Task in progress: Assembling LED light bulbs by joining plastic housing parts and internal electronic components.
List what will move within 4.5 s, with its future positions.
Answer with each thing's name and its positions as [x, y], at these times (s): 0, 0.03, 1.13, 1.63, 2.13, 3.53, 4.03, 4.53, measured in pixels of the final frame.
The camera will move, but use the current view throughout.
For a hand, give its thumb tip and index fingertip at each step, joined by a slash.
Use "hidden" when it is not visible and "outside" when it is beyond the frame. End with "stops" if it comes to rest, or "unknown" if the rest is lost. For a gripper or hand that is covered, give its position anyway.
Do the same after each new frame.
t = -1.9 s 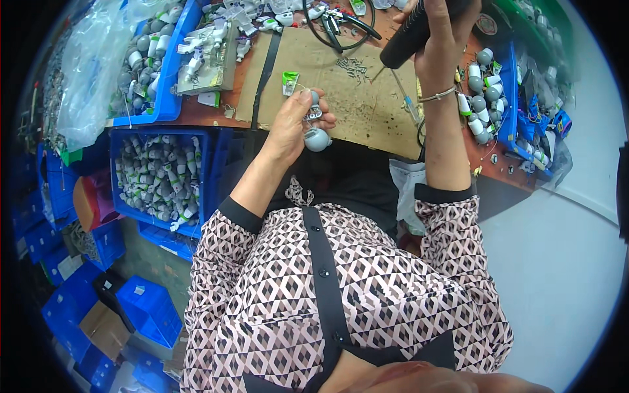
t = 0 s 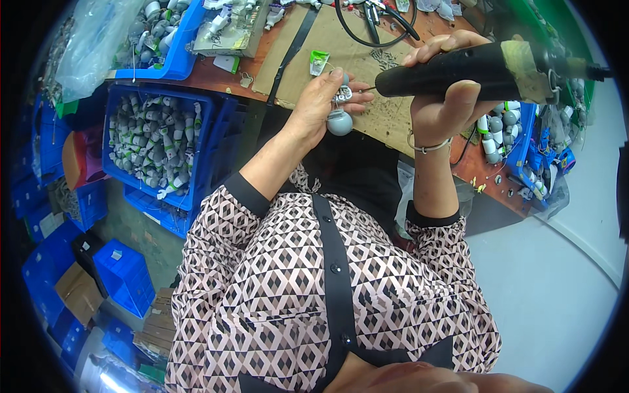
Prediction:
black electric screwdriver: [472, 73] [473, 73] [478, 102] [471, 106] [448, 90] [462, 88] [451, 84] [463, 83]
right hand: [473, 92]/[459, 32] [475, 93]/[462, 33] [504, 146]/[478, 53] [489, 159]/[466, 61] [449, 128]/[430, 43] [490, 125]/[452, 41] [459, 123]/[425, 46] [485, 121]/[441, 39]

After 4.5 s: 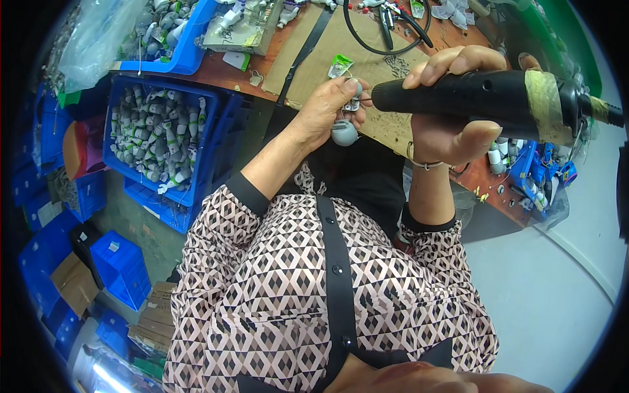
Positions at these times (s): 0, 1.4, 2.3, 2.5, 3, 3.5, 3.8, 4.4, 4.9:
gray bulb-shaped assembly with green tag: [349, 108] [351, 107] [329, 101] [334, 100] [343, 81] [336, 91] [341, 97] [348, 95] [344, 102]
black electric screwdriver: [482, 100] [476, 124] [443, 31] [448, 36] [458, 51] stops
left hand: [354, 78]/[367, 90] [359, 79]/[367, 89] [307, 60]/[346, 65] [309, 63]/[344, 62] [313, 59]/[332, 49] [319, 70]/[339, 59] [329, 73]/[349, 68] [336, 70]/[356, 65] [337, 79]/[352, 74]
right hand: [502, 142]/[461, 52] [469, 182]/[422, 83] [432, 28]/[447, 14] [433, 32]/[450, 20] [352, 101]/[364, 74] [359, 96]/[345, 113] [367, 93]/[347, 124] [382, 97]/[349, 123] [374, 101]/[345, 129]

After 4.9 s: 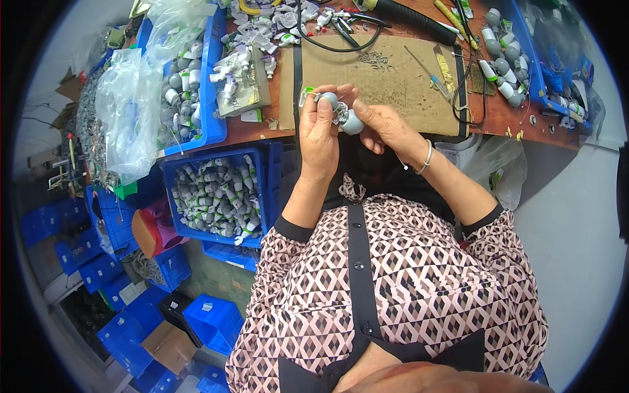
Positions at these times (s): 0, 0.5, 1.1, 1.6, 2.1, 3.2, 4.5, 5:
gray bulb-shaped assembly with green tag: [340, 112] [339, 115] [341, 111] [350, 111] [354, 111] [338, 94] [349, 103] [351, 106]
left hand: [322, 99]/[334, 88] [322, 102]/[333, 91] [317, 96]/[332, 84] [325, 99]/[345, 87] [329, 101]/[346, 97] [329, 98]/[335, 84] [338, 98]/[352, 101] [343, 98]/[356, 103]
right hand: [360, 100]/[356, 133] [357, 100]/[349, 134] [353, 118]/[338, 119] [372, 103]/[346, 128] [370, 105]/[342, 124] [395, 3]/outside [368, 108]/[361, 86] [363, 110]/[359, 94]

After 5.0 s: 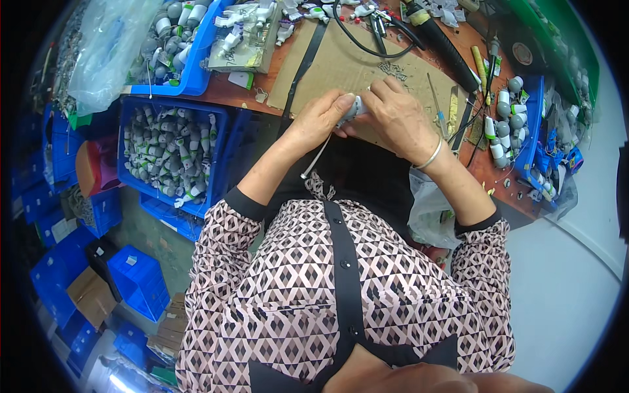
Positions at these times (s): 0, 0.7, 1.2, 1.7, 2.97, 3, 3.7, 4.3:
gray bulb-shaped assembly with green tag: [352, 108] [356, 117] [365, 121] [370, 114] [377, 109] stops
black electric screwdriver: [443, 48] [443, 48] [443, 48] [443, 48] [471, 46] [470, 45] [469, 42] [491, 47]
white plastic housing cover: [368, 106] [360, 112] [370, 119] [378, 110] [382, 108] stops
left hand: [349, 97]/[355, 105] [354, 126]/[351, 105] [366, 129]/[360, 110] [366, 129]/[366, 106] [361, 120]/[373, 99] [361, 121]/[373, 99] [368, 120]/[373, 95] [376, 92]/[373, 85]
right hand: [363, 117]/[367, 100] [363, 131]/[362, 107] [381, 122]/[375, 111] [373, 115]/[374, 103] [482, 16]/[467, 10] [486, 19]/[470, 11] [480, 23]/[492, 3] [535, 78]/[518, 22]

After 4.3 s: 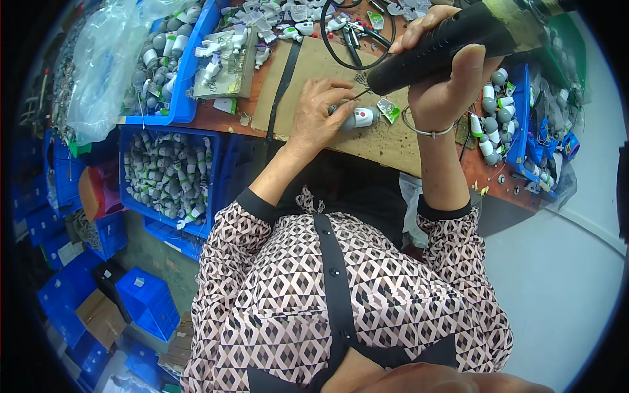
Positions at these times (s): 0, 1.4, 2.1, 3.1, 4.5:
gray bulb-shaped assembly with green tag: [358, 118] [358, 124] [358, 123] [322, 116] [340, 118]
black electric screwdriver: [452, 44] [440, 111] [439, 83] [427, 65] [464, 78]
white plastic housing cover: [363, 117] [362, 122] [364, 123] [326, 109] [344, 117]
left hand: [355, 105]/[352, 97] [349, 137]/[354, 115] [345, 133]/[353, 115] [300, 120]/[325, 121] [331, 130]/[335, 110]
right hand: [502, 68]/[481, 12] [413, 148]/[395, 86] [447, 113]/[402, 70] [341, 97]/[335, 83] [466, 34]/[454, 10]

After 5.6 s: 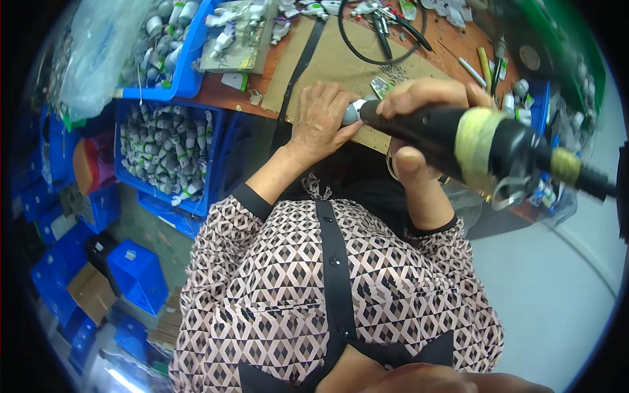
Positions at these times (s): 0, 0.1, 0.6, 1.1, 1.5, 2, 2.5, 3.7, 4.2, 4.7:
gray bulb-shaped assembly with green tag: [356, 111] [359, 111] [364, 110] [367, 110] [366, 111] [360, 110] [350, 116] [324, 127] [337, 133] [334, 130]
black electric screwdriver: [447, 133] [446, 133] [440, 113] [453, 120] [442, 117] [449, 119] [497, 86] [433, 64] [445, 83] [445, 83]
white plastic housing cover: [360, 108] [363, 108] [368, 108] [370, 108] [369, 109] [364, 109] [353, 112] [326, 123] [338, 128] [335, 127]
left hand: [358, 122]/[356, 100] [360, 120]/[356, 100] [363, 119]/[358, 99] [362, 121]/[358, 99] [362, 127]/[362, 94] [356, 128]/[364, 75] [345, 128]/[349, 110] [306, 123]/[341, 135] [340, 153]/[331, 124] [346, 157]/[322, 126]
right hand: [390, 172]/[466, 74] [386, 153]/[483, 65] [421, 144]/[440, 63] [465, 219]/[436, 82] [443, 212]/[414, 86] [437, 167]/[458, 61] [553, 103]/[539, 54] [423, 62]/[442, 38] [358, 120]/[353, 115] [341, 138]/[334, 121]

